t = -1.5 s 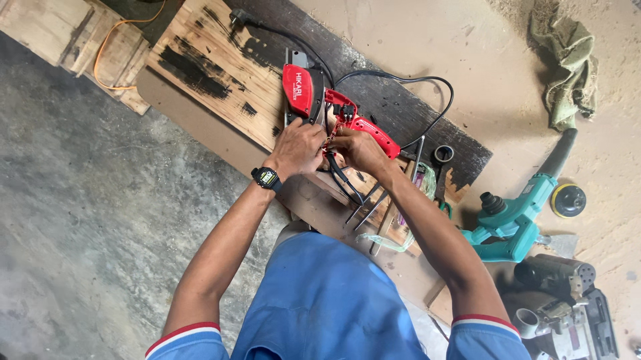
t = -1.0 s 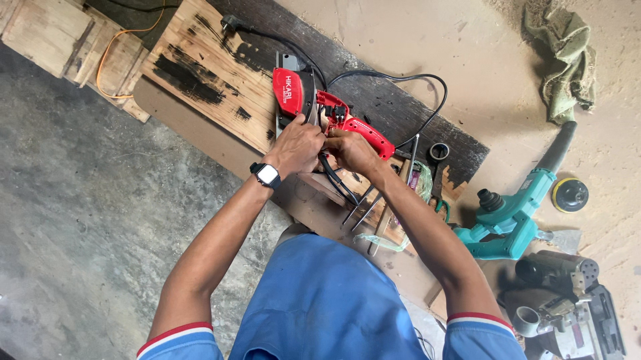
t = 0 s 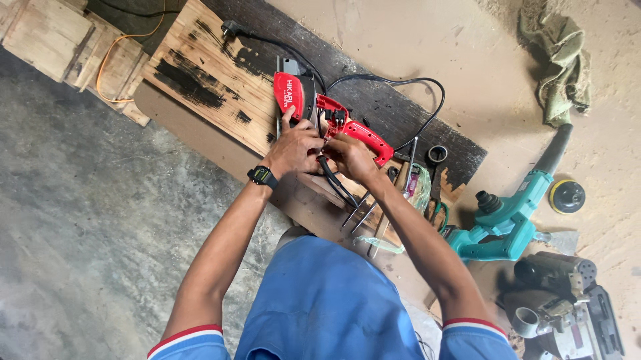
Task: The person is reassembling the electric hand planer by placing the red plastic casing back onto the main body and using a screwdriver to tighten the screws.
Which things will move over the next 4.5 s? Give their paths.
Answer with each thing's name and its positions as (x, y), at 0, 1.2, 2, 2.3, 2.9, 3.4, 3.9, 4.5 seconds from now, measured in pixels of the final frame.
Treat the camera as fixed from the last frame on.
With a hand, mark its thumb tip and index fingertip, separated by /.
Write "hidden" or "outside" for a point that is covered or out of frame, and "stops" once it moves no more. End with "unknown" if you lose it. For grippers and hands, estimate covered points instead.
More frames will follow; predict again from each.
long screwdriver with purple handle: (409, 179) (417, 179) (349, 150) (329, 155) (311, 131) (308, 135) (312, 125) (313, 123)
left hand: (316, 157)/(315, 151) (318, 148)/(319, 147) (315, 146)/(321, 145) (315, 146)/(320, 148) (316, 146)/(320, 146) (318, 149)/(320, 147) (319, 148)/(321, 146) (305, 145)/(317, 145)
right hand: (327, 155)/(327, 150) (430, 187)/(436, 185) (354, 151)/(360, 143) (327, 161)/(324, 153) (298, 124)/(303, 114) (293, 122)/(311, 115) (295, 109)/(320, 104) (299, 123)/(304, 93)

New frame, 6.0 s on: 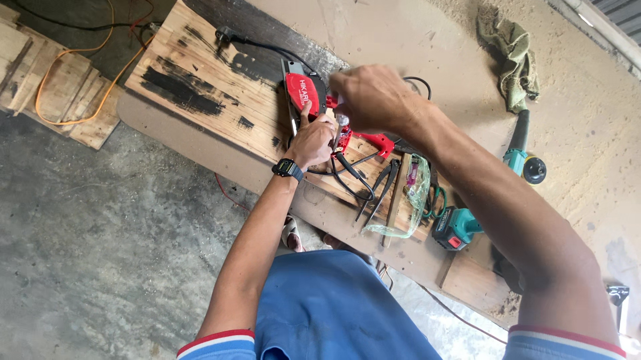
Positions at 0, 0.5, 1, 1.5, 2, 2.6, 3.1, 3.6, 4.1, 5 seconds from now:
long screwdriver with purple handle: (343, 119) (346, 116) (340, 115) (334, 106) (334, 111) (335, 110) (338, 109) (335, 114) (359, 116) (373, 113)
left hand: (325, 149)/(331, 147) (324, 148)/(331, 147) (324, 146)/(333, 149) (322, 142)/(326, 146) (324, 145)/(329, 150) (321, 143)/(327, 148) (330, 149)/(332, 141) (321, 145)/(327, 149) (325, 150)/(332, 147) (322, 145)/(338, 132)
right hand: (339, 106)/(344, 101) (345, 99)/(351, 101) (337, 112)/(317, 115) (347, 60)/(321, 94) (334, 55)/(317, 76) (323, 64)/(307, 88) (339, 50)/(316, 76) (329, 66)/(318, 97) (374, 63)/(359, 89) (393, 65)/(381, 92)

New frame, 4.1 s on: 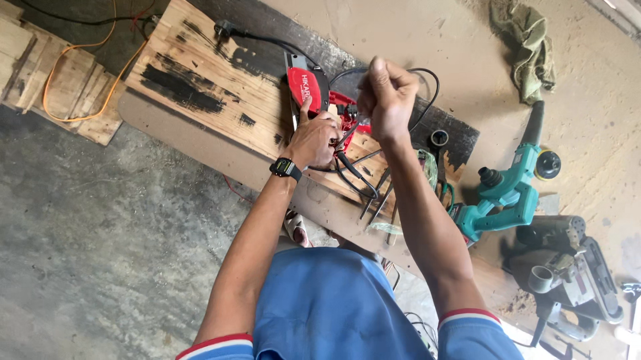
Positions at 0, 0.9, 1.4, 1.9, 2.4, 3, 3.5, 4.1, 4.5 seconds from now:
long screwdriver with purple handle: (362, 119) (377, 115) (373, 117) (361, 114) (370, 107) (424, 184) (437, 174) stops
left hand: (329, 149)/(336, 146) (326, 143)/(343, 130) (323, 140)/(343, 129) (322, 138)/(343, 124) (323, 137)/(344, 129) (352, 132)/(351, 129) (347, 133)/(347, 130) (351, 132)/(355, 115) (335, 123)/(342, 111)
right hand: (378, 63)/(362, 90) (398, 63)/(386, 92) (397, 63)/(373, 91) (361, 68)/(355, 101) (375, 59)/(372, 81) (440, 142)/(458, 144) (421, 150)/(442, 132) (349, 111)/(345, 117) (347, 115)/(345, 115)

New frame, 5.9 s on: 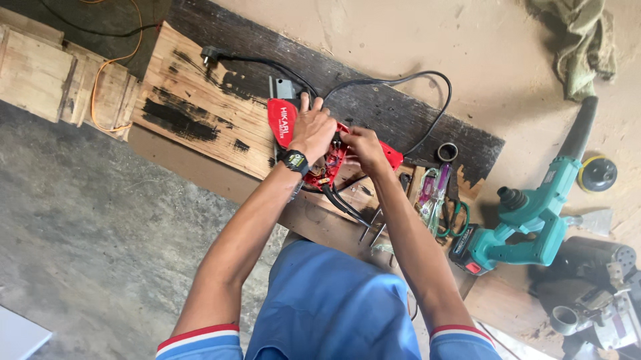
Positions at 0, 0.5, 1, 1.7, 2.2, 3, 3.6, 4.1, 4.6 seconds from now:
left hand: (324, 135)/(326, 131) (311, 143)/(316, 135) (314, 144)/(324, 133) (316, 147)/(325, 131) (321, 144)/(328, 134) (317, 149)/(325, 133) (311, 141)/(318, 128) (315, 145)/(323, 134) (328, 136)/(333, 131)
right hand: (337, 137)/(339, 140) (342, 128)/(335, 137) (332, 139)/(327, 138) (336, 149)/(339, 132) (335, 147)/(335, 142) (334, 153)/(340, 129) (325, 157)/(336, 123) (323, 159)/(333, 125) (333, 153)/(341, 129)

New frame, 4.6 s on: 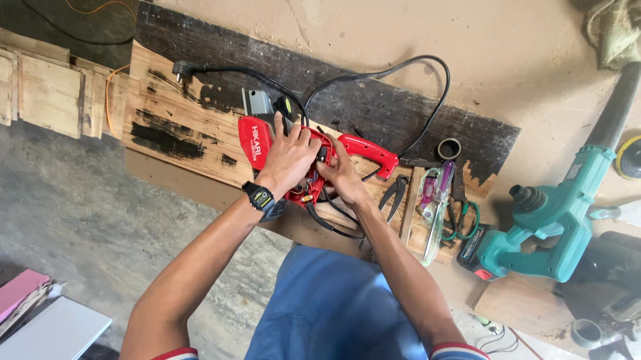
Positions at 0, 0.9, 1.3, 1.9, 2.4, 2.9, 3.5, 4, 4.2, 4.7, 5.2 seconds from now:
left hand: (307, 152)/(312, 146) (302, 155)/(300, 153) (307, 152)/(307, 148) (312, 147)/(312, 143) (309, 146)/(323, 143) (309, 141)/(317, 146) (308, 150)/(322, 147) (302, 150)/(312, 149) (308, 147)/(317, 147) (311, 144)/(316, 145) (303, 155)/(305, 152)
right hand: (318, 166)/(327, 136) (316, 178)/(328, 151) (322, 172)/(334, 137) (322, 152)/(323, 146) (321, 156)/(318, 143) (323, 156)/(322, 144) (314, 158)/(310, 143) (322, 157)/(318, 141) (321, 152)/(315, 140) (317, 154)/(312, 143) (325, 151)/(321, 141)

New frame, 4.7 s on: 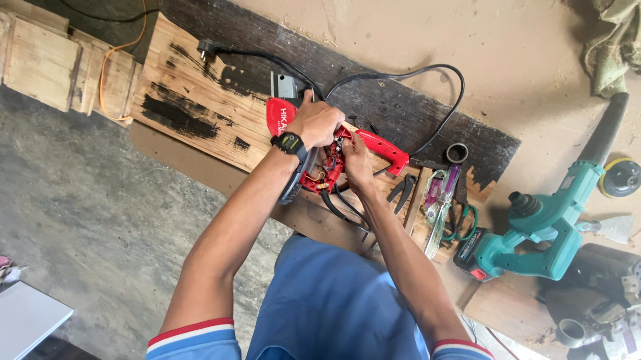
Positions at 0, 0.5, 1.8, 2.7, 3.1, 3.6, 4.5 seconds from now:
left hand: (326, 134)/(332, 135) (319, 143)/(320, 141) (329, 168)/(324, 167) (322, 169)/(327, 166) (329, 177)/(329, 169) (335, 183)/(328, 168) (332, 186)/(329, 164)
right hand: (336, 142)/(331, 131) (341, 141)/(337, 132) (335, 140)/(334, 131) (332, 147)/(331, 137) (331, 145)/(331, 137) (328, 145)/(328, 137) (319, 144)/(329, 143)

